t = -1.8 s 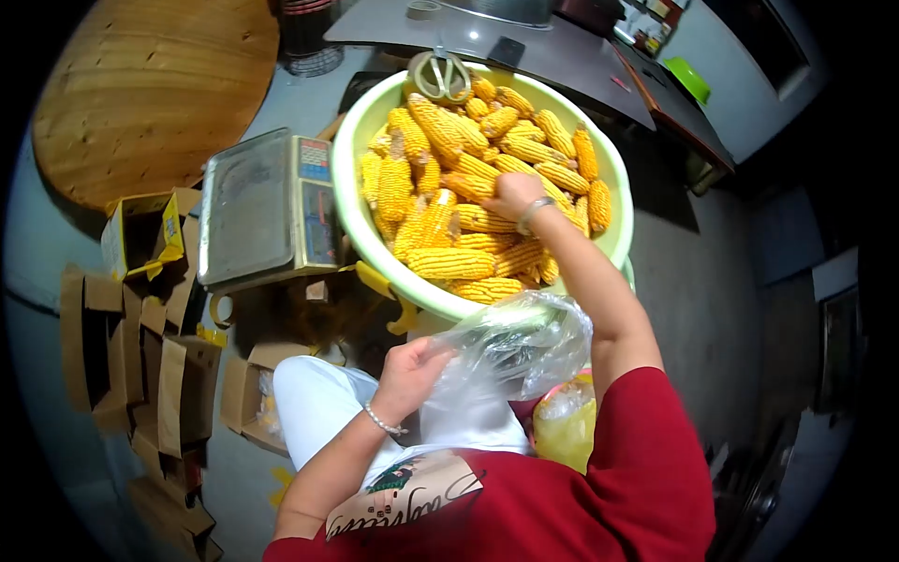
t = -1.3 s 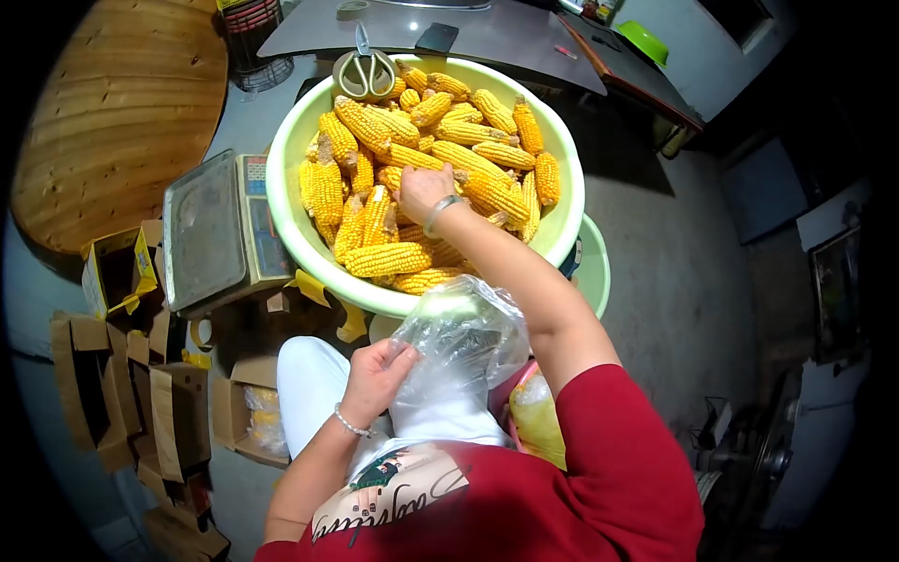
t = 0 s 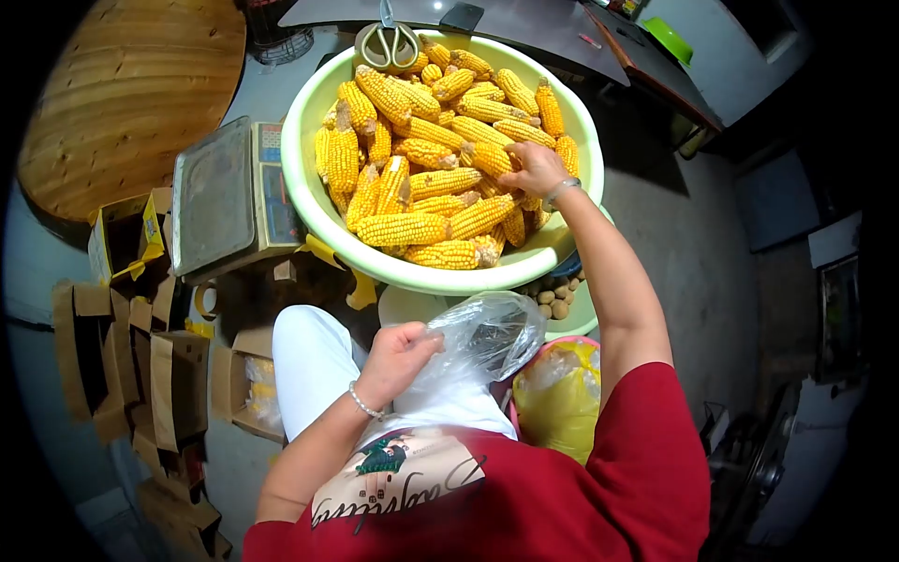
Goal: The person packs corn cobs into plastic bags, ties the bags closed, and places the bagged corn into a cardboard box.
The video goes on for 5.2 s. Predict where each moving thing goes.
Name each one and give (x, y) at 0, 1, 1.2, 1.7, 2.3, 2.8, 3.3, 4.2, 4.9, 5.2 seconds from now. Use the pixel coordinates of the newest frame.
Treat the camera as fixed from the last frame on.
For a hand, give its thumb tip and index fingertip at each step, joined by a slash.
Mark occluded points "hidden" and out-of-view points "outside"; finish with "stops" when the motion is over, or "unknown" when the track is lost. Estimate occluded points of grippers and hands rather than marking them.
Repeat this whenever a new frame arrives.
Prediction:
clear plastic bag: (485, 337) (474, 338) (474, 339) (466, 334) (426, 352) (442, 312) (455, 285) (408, 218) (428, 211) (432, 212)
yellow corn cob with stalk stub: (343, 157) (343, 157) (343, 157) (343, 157) (339, 138) (409, 134) (421, 142) (424, 207) (430, 207) (429, 213)
left hand: (437, 340)/(439, 353) (429, 307)/(441, 323) (436, 323)/(443, 330) (415, 310)/(429, 334) (398, 324)/(406, 334) (386, 277)/(401, 292) (399, 227)/(417, 243) (387, 202)/(390, 207) (381, 239)/(386, 230) (373, 241)/(377, 216)
right hand: (507, 181)/(509, 153) (407, 245)/(391, 213) (402, 246)/(394, 214) (376, 233)/(400, 219) (328, 165)/(356, 138) (404, 153)/(415, 128) (405, 143)/(420, 127) (443, 227)/(412, 185) (481, 178)/(472, 159) (499, 168)/(495, 164)

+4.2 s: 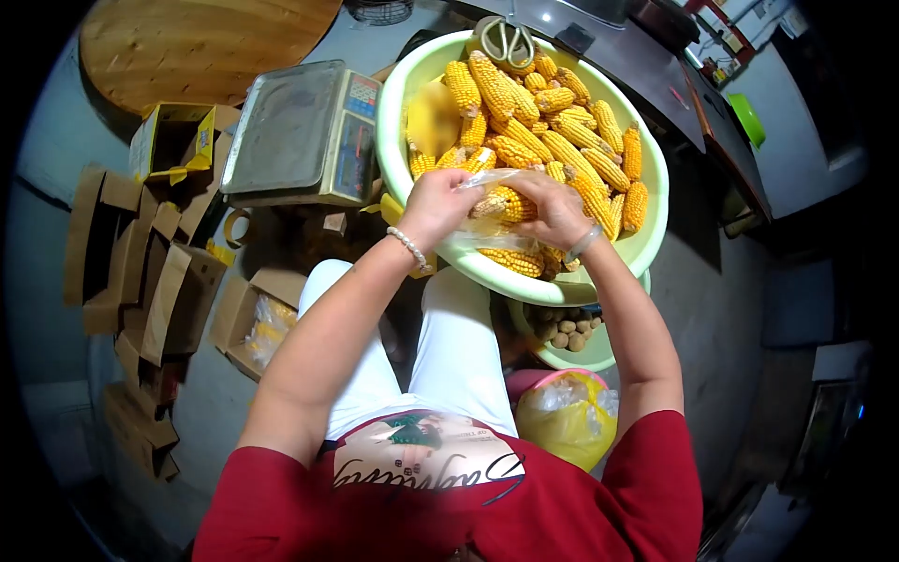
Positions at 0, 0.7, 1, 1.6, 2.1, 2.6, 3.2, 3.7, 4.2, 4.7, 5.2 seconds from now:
clear plastic bag: (494, 211) (530, 206) (526, 210) (535, 210) (532, 189) (534, 190) (530, 168) (421, 121) (262, 108) (279, 122) (276, 127)
yellow corn cob with stalk stub: (507, 205) (514, 210) (511, 214) (525, 199) (528, 196) (529, 196) (523, 187) (416, 165) (268, 123) (281, 124) (286, 125)
left hand: (483, 189)/(481, 194) (469, 222)/(476, 215) (462, 221)/(473, 199) (465, 202)/(464, 195) (473, 167)/(474, 174) (480, 175)/(475, 174) (460, 114)/(464, 129) (255, 29)/(281, 20) (194, 85)/(202, 79) (240, 154)/(238, 150) (222, 146)/(229, 149)
right hand: (522, 230)/(506, 181) (572, 197)/(571, 177) (588, 193)/(585, 188) (599, 213)/(601, 209) (612, 172)/(608, 175) (610, 184)/(607, 171) (613, 126)/(606, 106) (516, 1)/outside (306, 36)/(298, 27) (323, 96)/(320, 88) (413, 166)/(404, 152)

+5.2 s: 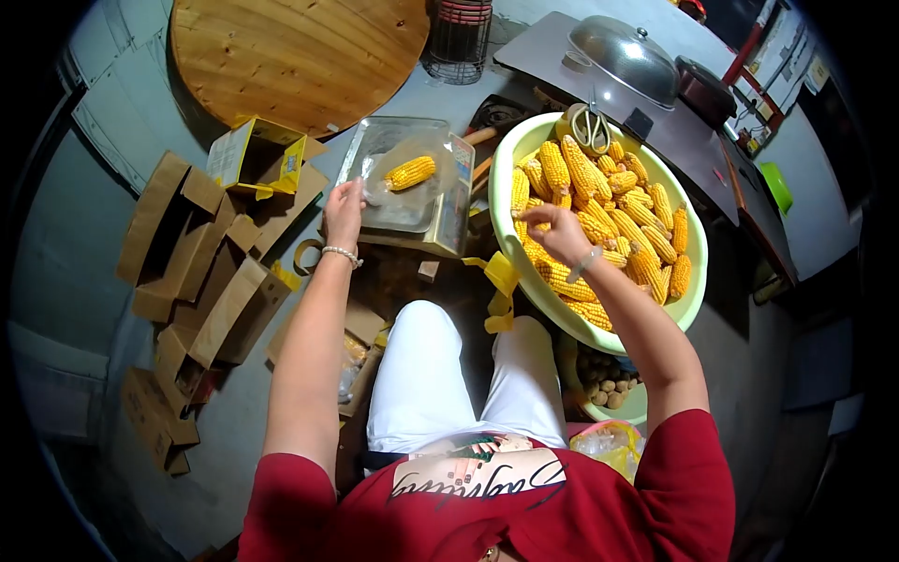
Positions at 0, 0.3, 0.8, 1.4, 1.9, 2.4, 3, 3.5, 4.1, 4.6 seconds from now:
clear plastic bag: (407, 174) (409, 177) (409, 177) (409, 177) (409, 177) (409, 177) (426, 173) (399, 178) (449, 176) (593, 196)
yellow corn cob with stalk stub: (410, 173) (410, 173) (410, 173) (410, 173) (410, 173) (410, 173) (430, 168) (399, 177) (448, 189) (578, 224)
left hand: (359, 179)/(359, 183) (346, 231)/(356, 236) (419, 313)/(419, 317) (417, 314)/(416, 316) (418, 317)/(417, 319) (383, 219)/(352, 207) (431, 156)/(419, 165) (456, 150)/(447, 159) (467, 107)/(465, 116) (648, 135)/(638, 140)
right hand: (529, 232)/(521, 219) (535, 293)/(536, 264) (531, 295)/(534, 263) (531, 296)/(534, 265) (531, 297)/(535, 265) (531, 297)/(535, 265) (532, 296)/(536, 264) (528, 295)/(531, 265) (531, 294)/(535, 266) (618, 254)/(642, 227)

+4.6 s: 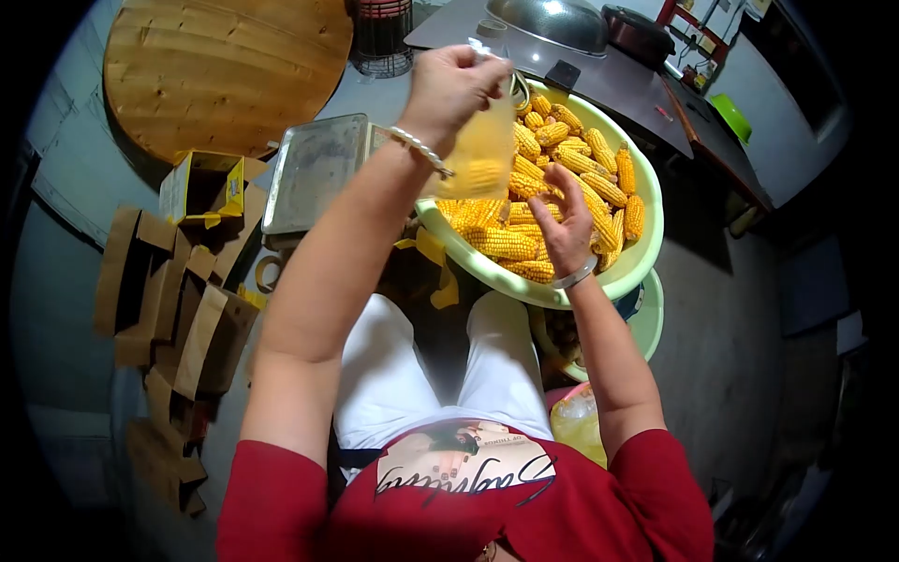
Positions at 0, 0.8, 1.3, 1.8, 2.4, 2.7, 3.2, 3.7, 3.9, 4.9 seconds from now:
clear plastic bag: (475, 143) (554, 187) (506, 230) (490, 241) (554, 214) (532, 243) (531, 245) (524, 243) (515, 245) (541, 210)
yellow corn cob with stalk stub: (473, 177) (494, 228) (503, 250) (494, 252) (512, 253) (522, 254) (526, 256) (528, 250) (517, 255) hidden
left hand: (513, 63)/(506, 71) (558, 197)/(544, 207) (585, 227)/(588, 224) (574, 239)/(561, 233) (561, 243)/(559, 190) (551, 224)/(559, 205) (536, 204)/(549, 198) (526, 206)/(531, 202) (504, 201)/(507, 196) (529, 237)/(527, 212)
right hand: (532, 200)/(554, 166) (548, 240)/(535, 224) (569, 220)/(555, 200) (581, 240)/(566, 219) (565, 202)/(553, 209) (564, 207)/(551, 212) (551, 213)/(552, 207) (540, 221)/(543, 213) (544, 242)/(539, 232) (540, 204)/(535, 207)

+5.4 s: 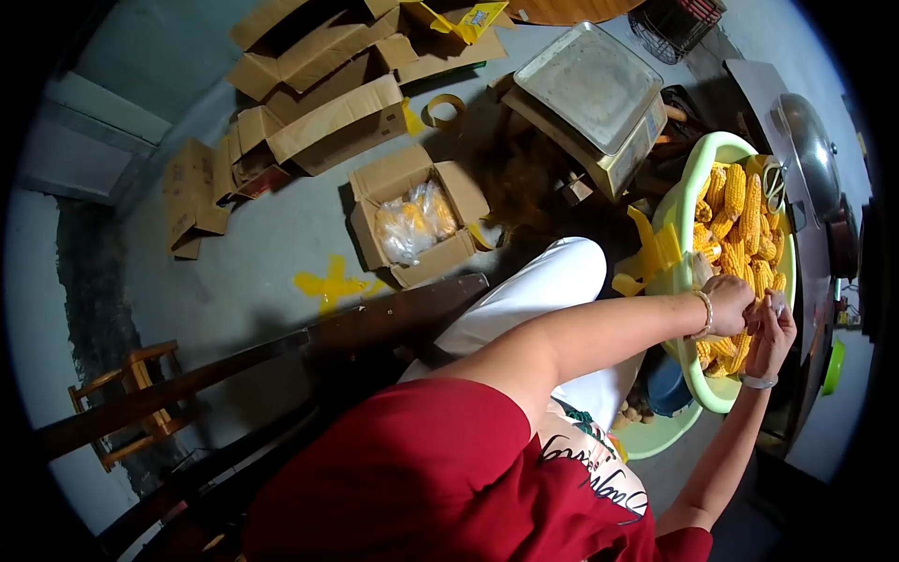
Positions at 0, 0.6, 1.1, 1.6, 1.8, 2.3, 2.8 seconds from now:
clear plastic bag: (705, 274) (777, 263) (479, 145) (404, 178) (411, 193) stops
left hand: (737, 321)/(737, 318) (762, 280)/(757, 280) (495, 161)/(500, 154) (399, 177)/(400, 174) (396, 183)/(395, 184) (400, 207)/(398, 202) (427, 225)/(424, 215)
right hand: (770, 302)/(769, 290) (748, 331)/(746, 317) (678, 332)/(694, 305) (677, 330)/(692, 303) (677, 327)/(691, 301) (676, 331)/(691, 304) (688, 338)/(698, 303)

